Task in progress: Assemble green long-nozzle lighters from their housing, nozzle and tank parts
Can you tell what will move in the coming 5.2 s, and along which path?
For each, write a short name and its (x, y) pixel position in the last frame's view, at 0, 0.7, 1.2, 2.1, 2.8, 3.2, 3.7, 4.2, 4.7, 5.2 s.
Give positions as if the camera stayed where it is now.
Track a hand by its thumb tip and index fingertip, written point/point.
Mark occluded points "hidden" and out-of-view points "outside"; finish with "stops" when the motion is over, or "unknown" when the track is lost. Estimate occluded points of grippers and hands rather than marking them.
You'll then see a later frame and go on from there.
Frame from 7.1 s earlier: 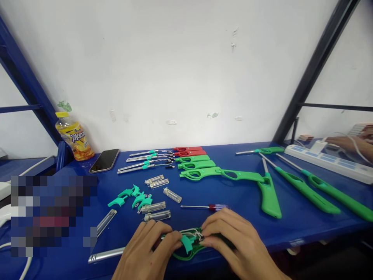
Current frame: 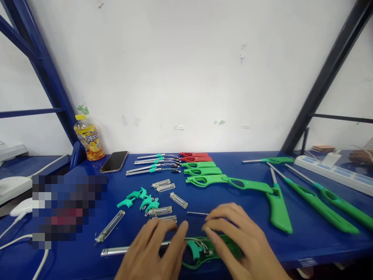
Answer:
clear gas tank: (179, 201) (179, 201) (179, 201) (186, 199) (185, 199) (185, 198) (181, 188) (180, 189) (177, 195) (181, 190)
left hand: (173, 239)/(185, 219) (124, 203)/(138, 198) (145, 204)/(143, 214) (139, 211)/(143, 218) (143, 203)/(141, 215) (159, 192)/(165, 195) (166, 188)/(161, 195) (168, 189)/(160, 199) (172, 192)/(146, 209) (174, 186)/(161, 197)
right hand: (209, 227)/(203, 233) (163, 216)/(162, 217) (191, 194)/(186, 185) (199, 200)/(187, 204) (203, 199)/(181, 190) (192, 199)/(178, 190) (180, 193)/(170, 190) (179, 194)/(170, 191) (184, 194)/(177, 203) (182, 192)/(179, 194)

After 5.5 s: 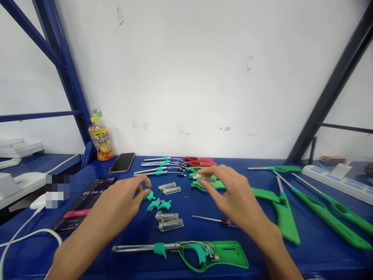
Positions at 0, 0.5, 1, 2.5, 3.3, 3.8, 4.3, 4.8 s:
green lighter housing with metal nozzle: (198, 254) (198, 254) (198, 254) (198, 254) (205, 257) stops
clear gas tank: (204, 178) (201, 182) (200, 184) (198, 186) (226, 234) (223, 242) stops
teal plastic trigger: (165, 205) (165, 205) (172, 195) (179, 207) stops
left hand: (149, 186)/(149, 189) (160, 206)/(165, 201) (164, 197)/(170, 194) (170, 204)/(173, 209) (206, 240)/(207, 249) (203, 237)/(203, 252) (202, 235)/(204, 248) (203, 234)/(205, 244)
right hand: (201, 178)/(198, 177) (197, 183)/(195, 181) (196, 186)/(193, 184) (194, 188)/(189, 185) (231, 236)/(218, 231) (226, 243)/(215, 240) stops

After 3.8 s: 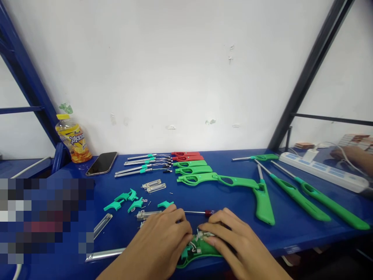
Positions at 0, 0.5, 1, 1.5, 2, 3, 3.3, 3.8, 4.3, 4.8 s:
teal plastic trigger: (185, 253) (184, 252) (184, 252) (185, 251) (186, 250) hidden hidden (188, 243) stops
left hand: (187, 232)/(187, 247) (186, 231)/(188, 243) (186, 230)/(189, 239) (180, 234)/(188, 239) (183, 230)/(190, 238) (178, 235)/(194, 236) (182, 232)/(194, 236) (178, 223)/(187, 237) (172, 241)/(180, 235) (171, 237)/(183, 237)

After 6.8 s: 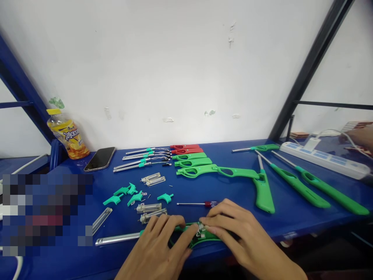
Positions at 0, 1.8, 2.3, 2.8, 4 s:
green lighter housing with metal nozzle: (190, 236) (180, 239) stops
left hand: (182, 239)/(197, 224) (122, 224)/(133, 192) (127, 203)/(133, 200) (137, 208)/(147, 206) (158, 193)/(162, 197)
right hand: (210, 226)/(197, 229) (212, 226)/(210, 218) (218, 224)/(216, 217) (216, 222)/(214, 219) (219, 216)/(216, 216)

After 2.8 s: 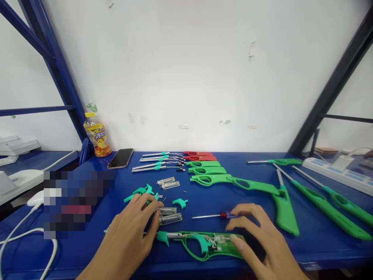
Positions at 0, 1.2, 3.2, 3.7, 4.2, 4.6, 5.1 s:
green housing cover half: (255, 185) (255, 185) (256, 187) (277, 197) (249, 218) (215, 244) (214, 244)
left hand: (156, 208)/(163, 208) (173, 196)/(176, 201) unknown
right hand: (234, 234)/(231, 231) (237, 228)/(233, 228) (259, 200)/(258, 185) (281, 201)/(267, 192) unknown

